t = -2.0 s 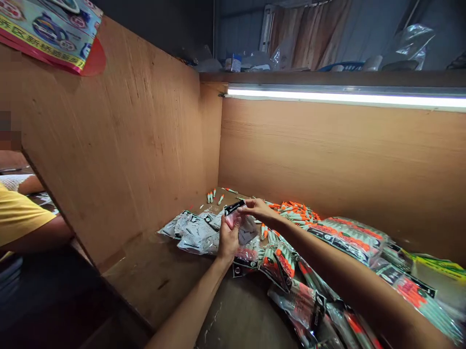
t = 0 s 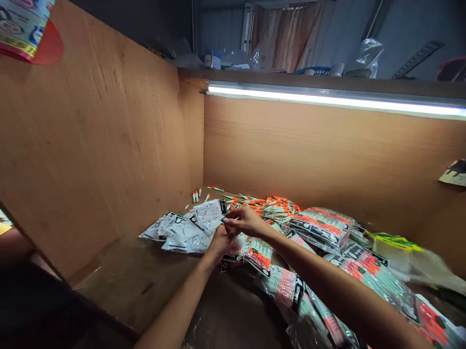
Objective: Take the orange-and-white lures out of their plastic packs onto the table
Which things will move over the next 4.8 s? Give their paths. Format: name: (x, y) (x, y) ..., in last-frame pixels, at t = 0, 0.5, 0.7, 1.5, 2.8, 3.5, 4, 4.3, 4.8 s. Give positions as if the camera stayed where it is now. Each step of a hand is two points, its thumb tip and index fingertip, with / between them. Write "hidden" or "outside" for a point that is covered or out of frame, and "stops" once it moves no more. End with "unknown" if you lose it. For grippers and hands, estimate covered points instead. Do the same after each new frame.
clear lure pack with black header: (234, 238) (233, 222) (232, 224) (237, 228) (255, 184) (257, 184) (247, 186) (218, 219) hidden
clear lure pack with black header: hidden (231, 247) (231, 247) (231, 247) (231, 247) (231, 247) (231, 247) (231, 247) (241, 213)
right hand: (230, 219)/(228, 218) (251, 228)/(252, 229) (249, 230)/(250, 233) (250, 211)/(247, 207) (264, 172)/(262, 173) (264, 175)/(262, 175) (252, 179)/(255, 181) (231, 221)/(238, 221) (243, 210)/(246, 214)

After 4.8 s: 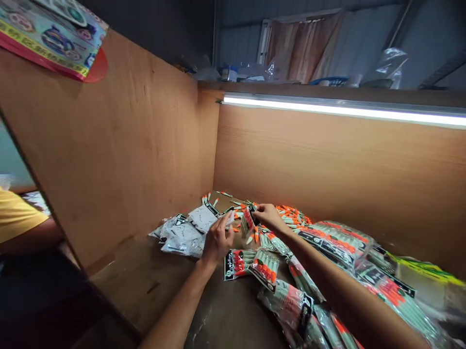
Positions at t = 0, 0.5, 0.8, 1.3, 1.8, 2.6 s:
clear lure pack with black header: (248, 220) (233, 223) (235, 224) (234, 231) (228, 227) (263, 191)
left hand: (232, 228)/(233, 212) (235, 221)/(236, 220) (239, 223)/(241, 217) (237, 224)/(238, 225) (230, 221)/(230, 220) (229, 219)/(225, 213)
right hand: (251, 217)/(253, 221) (248, 221)/(247, 224) (249, 230)/(248, 229) (249, 239)/(248, 244) (246, 253)/(245, 256) (268, 184)/(270, 187)

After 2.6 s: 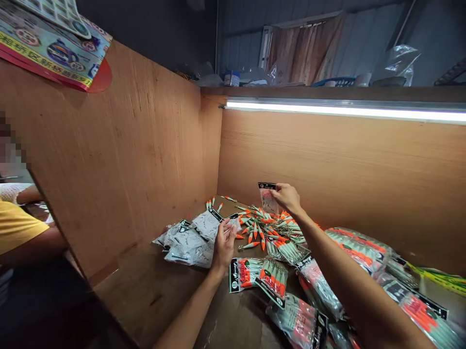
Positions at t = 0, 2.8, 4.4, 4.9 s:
clear lure pack with black header: (273, 280) (246, 233) hidden (276, 197)
right hand: (274, 189)/(276, 193) (265, 246)/(268, 247) (265, 223)/(263, 214) (280, 187)/(281, 190)

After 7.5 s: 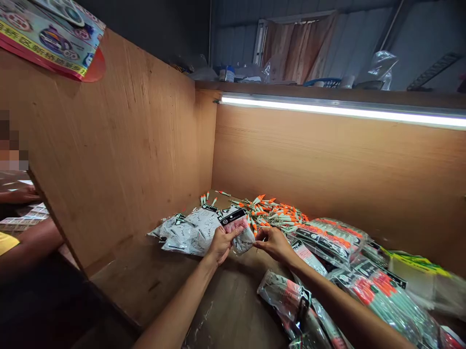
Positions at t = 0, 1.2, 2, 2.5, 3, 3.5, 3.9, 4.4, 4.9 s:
clear lure pack with black header: (239, 231) (245, 237) (271, 179) (237, 210) stops
clear lure pack with black header: (284, 297) (284, 297) (284, 297) (284, 295) (273, 271) (246, 230) (244, 239) (239, 231) (240, 232)
left hand: (244, 227)/(246, 222) (251, 233)/(246, 234) (240, 223)/(236, 216) (274, 298)/(282, 265) (271, 282)/(273, 256) (252, 233)/(252, 226) (251, 236)/(250, 233) (243, 229)/(242, 224) (245, 229)/(245, 226)
right hand: (255, 244)/(256, 243) (251, 220)/(248, 220) (278, 173)/(280, 176) unknown

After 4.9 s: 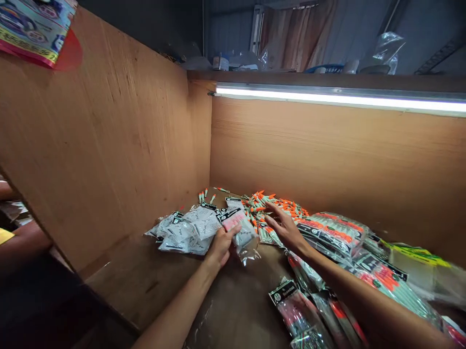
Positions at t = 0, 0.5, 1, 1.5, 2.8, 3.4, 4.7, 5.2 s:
clear lure pack with black header: (240, 230) (272, 177) (282, 172) (233, 215) stops
clear lure pack with black header: (306, 270) (306, 270) (306, 270) (306, 270) (342, 268) (308, 245) (269, 240) (257, 236)
left hand: (244, 227)/(244, 223) (244, 226)/(236, 215) (245, 227)/(239, 216) (255, 238)/(256, 231) (307, 251)/(295, 249) (281, 238)/(273, 233) (265, 229)/(265, 227) (255, 224)/(258, 226)
right hand: (263, 223)/(258, 210) (272, 171)/(272, 177) (286, 164)/(286, 170) (257, 196)/(261, 196) (354, 270)/(345, 265) (314, 250)/(310, 244) (281, 243)/(284, 247) (284, 248)/(277, 242)

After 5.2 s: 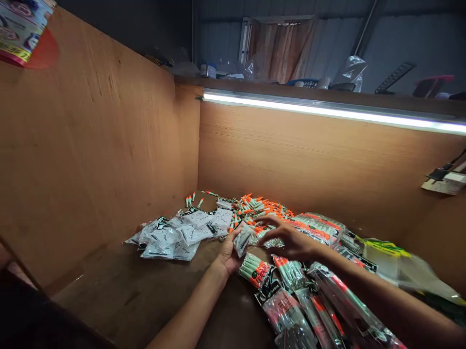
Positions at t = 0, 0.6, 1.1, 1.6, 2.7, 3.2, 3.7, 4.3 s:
clear lure pack with black header: (243, 238) (265, 185) (256, 183) (222, 207) stops
clear lure pack with black header: (257, 271) (257, 271) (258, 271) (257, 253) (242, 228) (242, 237) (251, 237) (275, 181)
left hand: (242, 227)/(245, 229) (247, 229)/(245, 223) (251, 292)/(257, 251) (256, 268)/(259, 243) (244, 224)/(242, 222) (245, 228)/(246, 225) (256, 236)/(253, 228) (243, 229)/(237, 220)
right hand: (267, 249)/(261, 244) (270, 177)/(271, 180) (261, 178)/(262, 179) (261, 237)/(269, 241) (254, 236)/(257, 237) (249, 248)/(245, 252) (249, 219)/(249, 219) (277, 172)/(277, 174)

